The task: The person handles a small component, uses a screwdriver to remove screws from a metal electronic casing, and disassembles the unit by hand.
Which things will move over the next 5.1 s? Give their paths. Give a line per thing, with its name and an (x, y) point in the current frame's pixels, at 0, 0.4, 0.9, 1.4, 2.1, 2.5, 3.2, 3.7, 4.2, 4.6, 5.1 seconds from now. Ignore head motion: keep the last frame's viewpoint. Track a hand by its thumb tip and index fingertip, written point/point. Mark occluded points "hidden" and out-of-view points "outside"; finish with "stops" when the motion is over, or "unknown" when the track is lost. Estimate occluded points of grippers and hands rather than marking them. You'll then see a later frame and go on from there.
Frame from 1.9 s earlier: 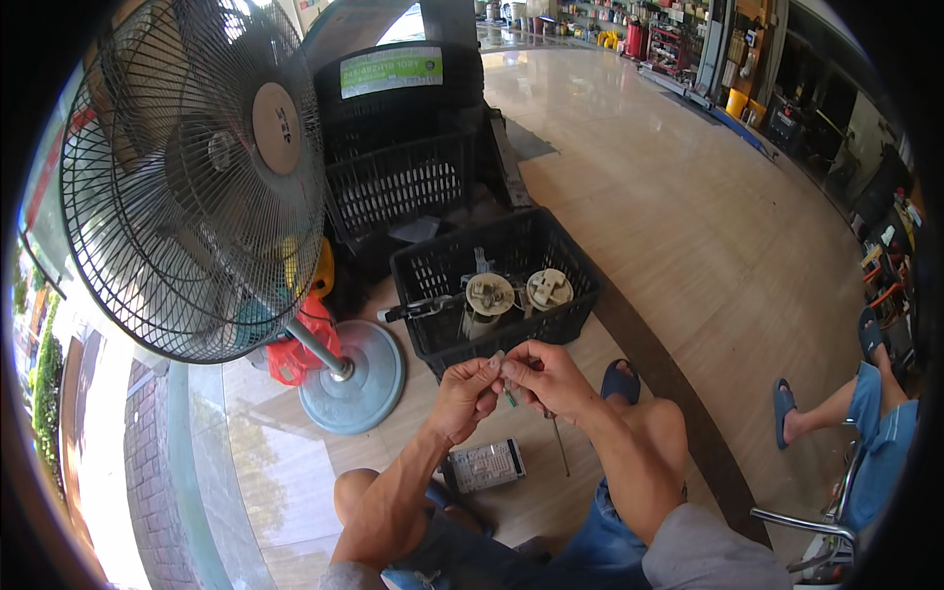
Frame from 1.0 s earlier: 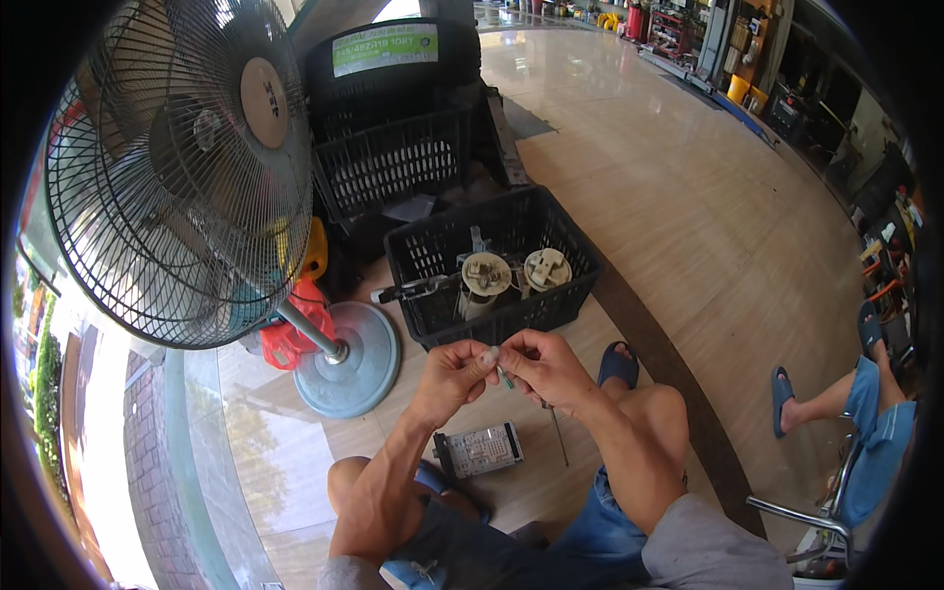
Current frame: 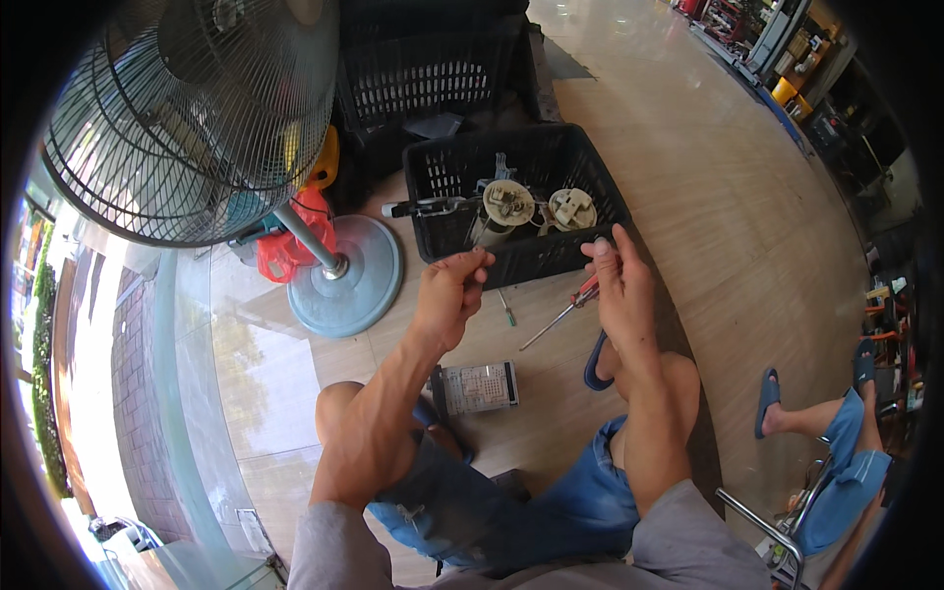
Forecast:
red-handled screwdriver: (569, 307) (565, 239) (541, 257) (538, 260) (529, 261) (538, 263) (540, 259) (551, 258) (563, 261) (579, 281) (589, 300)
small metal screws: (484, 255) (453, 230) (445, 223) (446, 220) (438, 219) (447, 223) (436, 221) (454, 233) (463, 236) (476, 246) (491, 252)
left hand: (477, 249)/(488, 261) (448, 233)/(463, 241) (439, 225)/(455, 234) (441, 225)/(456, 233) (435, 224)/(451, 228) (443, 227)/(459, 234) (434, 225)/(453, 229) (453, 236)/(469, 242) (459, 240)/(477, 246) (470, 245)/(489, 254) (486, 254)/(497, 277)
right hand: (602, 241)/(614, 223) (648, 244)/(630, 217) (618, 270)/(599, 243) (612, 273)/(591, 246) (587, 284)/(582, 241) (596, 275)/(593, 234) (578, 264)/(603, 224) (592, 255)/(576, 244) (588, 252)/(573, 241) (548, 272)/(535, 261) (530, 279)/(509, 270)

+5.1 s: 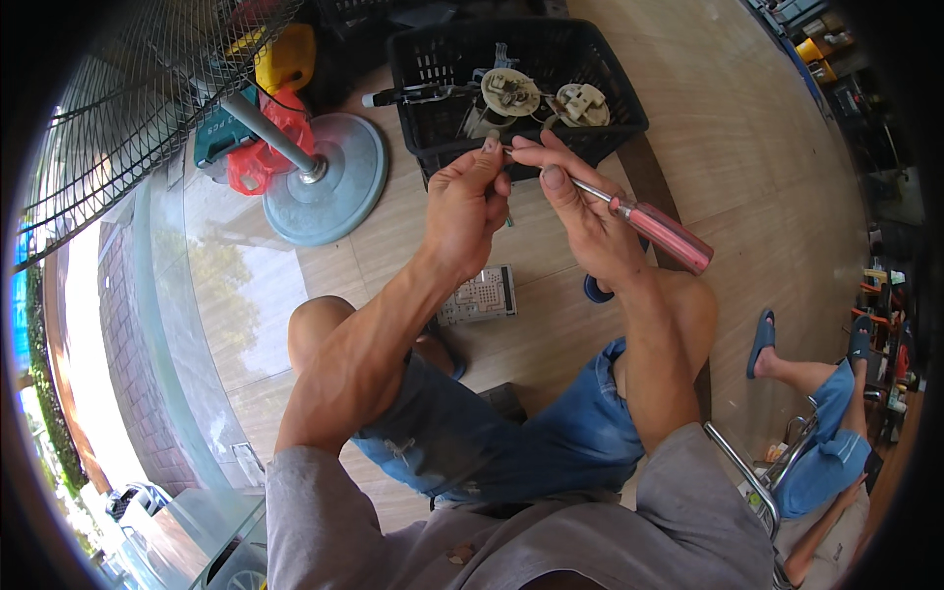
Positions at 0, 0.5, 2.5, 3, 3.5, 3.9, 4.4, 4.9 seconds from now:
red-handled screwdriver: (617, 205) (610, 225) (551, 284) (540, 293) (535, 293) (532, 289) (540, 292) (526, 291)
right hand: (546, 172)/(517, 160) (538, 185)/(512, 174) (505, 289)/(499, 295) (502, 298)/(500, 300) (498, 300)/(499, 298) (496, 302)/(503, 296) (510, 303)/(518, 288) (538, 297)/(524, 259)

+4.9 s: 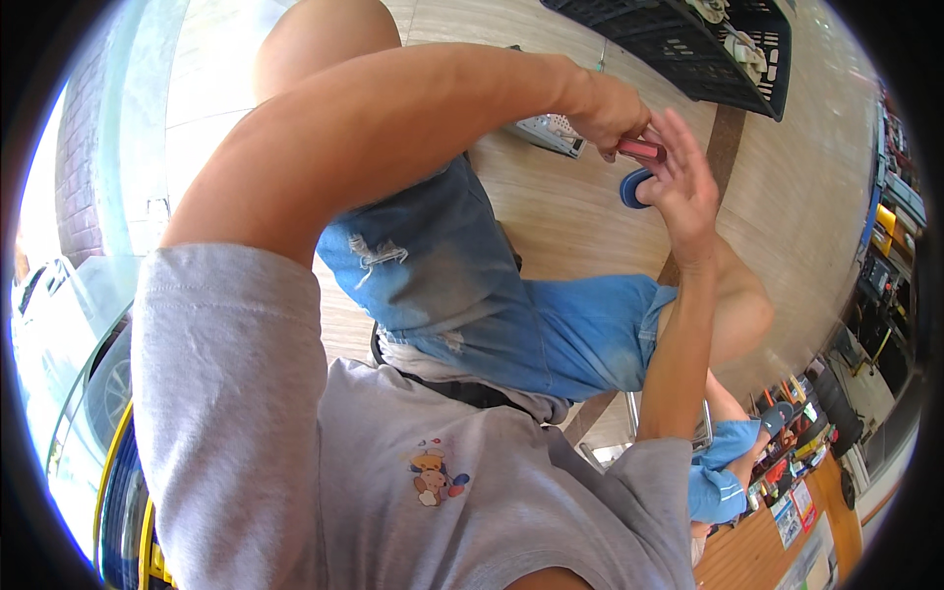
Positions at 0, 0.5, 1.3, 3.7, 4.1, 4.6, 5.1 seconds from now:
red-handled screwdriver: (625, 146) (608, 150) (602, 149) (610, 159) (635, 130) (713, 3) hidden
left hand: (608, 158)/(614, 148) (657, 44)/(630, 25) outside unknown
right hand: (649, 161)/(659, 118) (623, 148)/(629, 129) (623, 157)/(635, 130) (617, 167)/(633, 160) (652, 132)/(663, 122) (728, 9)/outside (728, 32)/(725, 14)

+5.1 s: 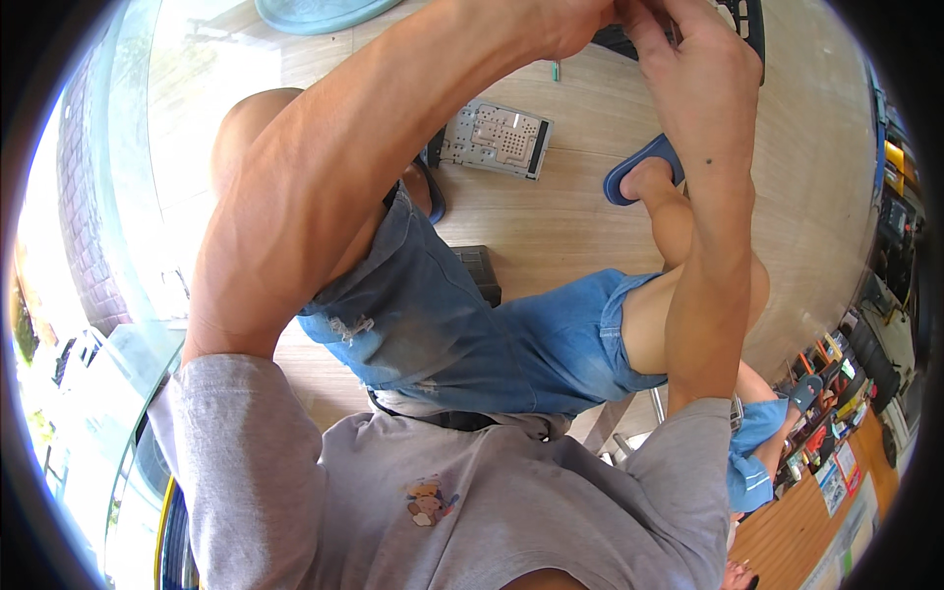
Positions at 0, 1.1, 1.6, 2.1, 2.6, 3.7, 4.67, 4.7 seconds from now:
red-handled screwdriver: hidden (720, 131) (738, 158) (731, 139) (723, 139) (756, 75) (747, 122) (756, 120)
right hand: (646, 9)/outside (750, 20)/(731, 37) (737, 27)/(728, 37) (764, 19)/(739, 29) (771, 4)/(735, 21) (727, 21)/(744, 12) (776, 55)/(790, 27) (790, 59)/(801, 31)

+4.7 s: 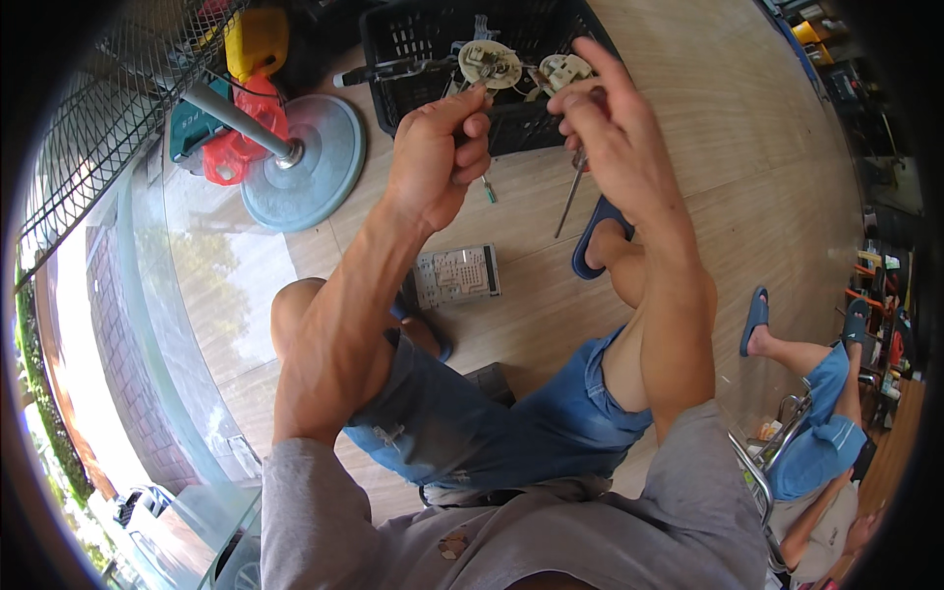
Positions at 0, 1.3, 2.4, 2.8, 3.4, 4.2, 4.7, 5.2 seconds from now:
red-handled screwdriver: (581, 162) (582, 106) (583, 114) (597, 127) (612, 152) (554, 209) (538, 245) (528, 250)
small metal screws: (485, 91) (449, 73) (449, 81) (460, 88) (479, 99) hidden hidden hidden
left hand: (474, 90)/(484, 105) (442, 71)/(454, 87) (447, 81)/(460, 93) (460, 92)/(470, 102) (476, 100)/(482, 127) (356, 86)/(366, 102) unknown
right hand: (566, 94)/(573, 51) (690, 136)/(678, 68) (543, 105)/(530, 90) (528, 99)/(509, 98) (517, 106)/(491, 108) (504, 214)/(505, 228) (490, 248)/(491, 261) (483, 255)/(490, 262)

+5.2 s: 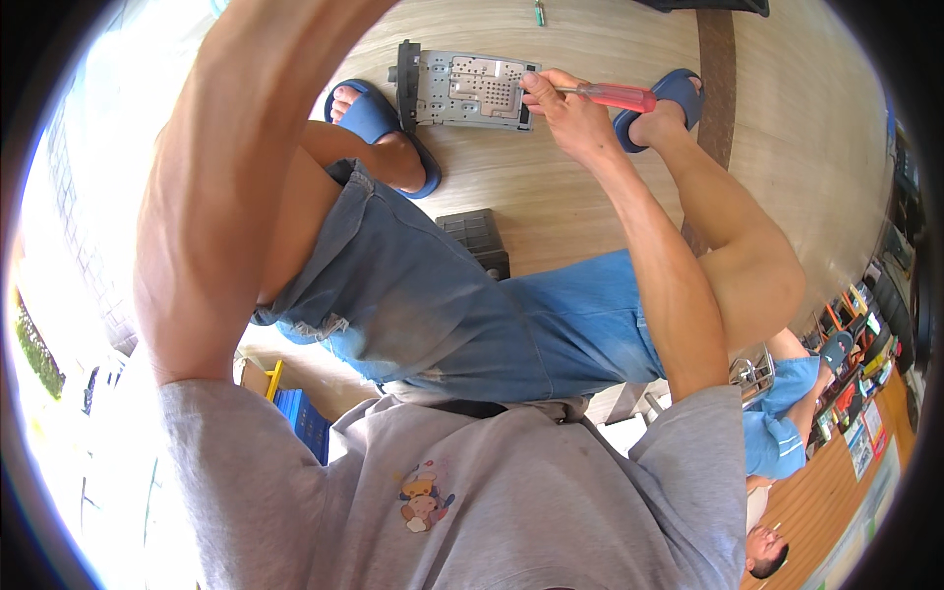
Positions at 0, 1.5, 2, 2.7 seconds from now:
red-handled screwdriver: (584, 91) (600, 70) (569, 81) (576, 76)
right hand: (524, 75)/(526, 89) (626, 73)/(614, 22) (580, 62)/(582, 30) (596, 75)/(604, 47)

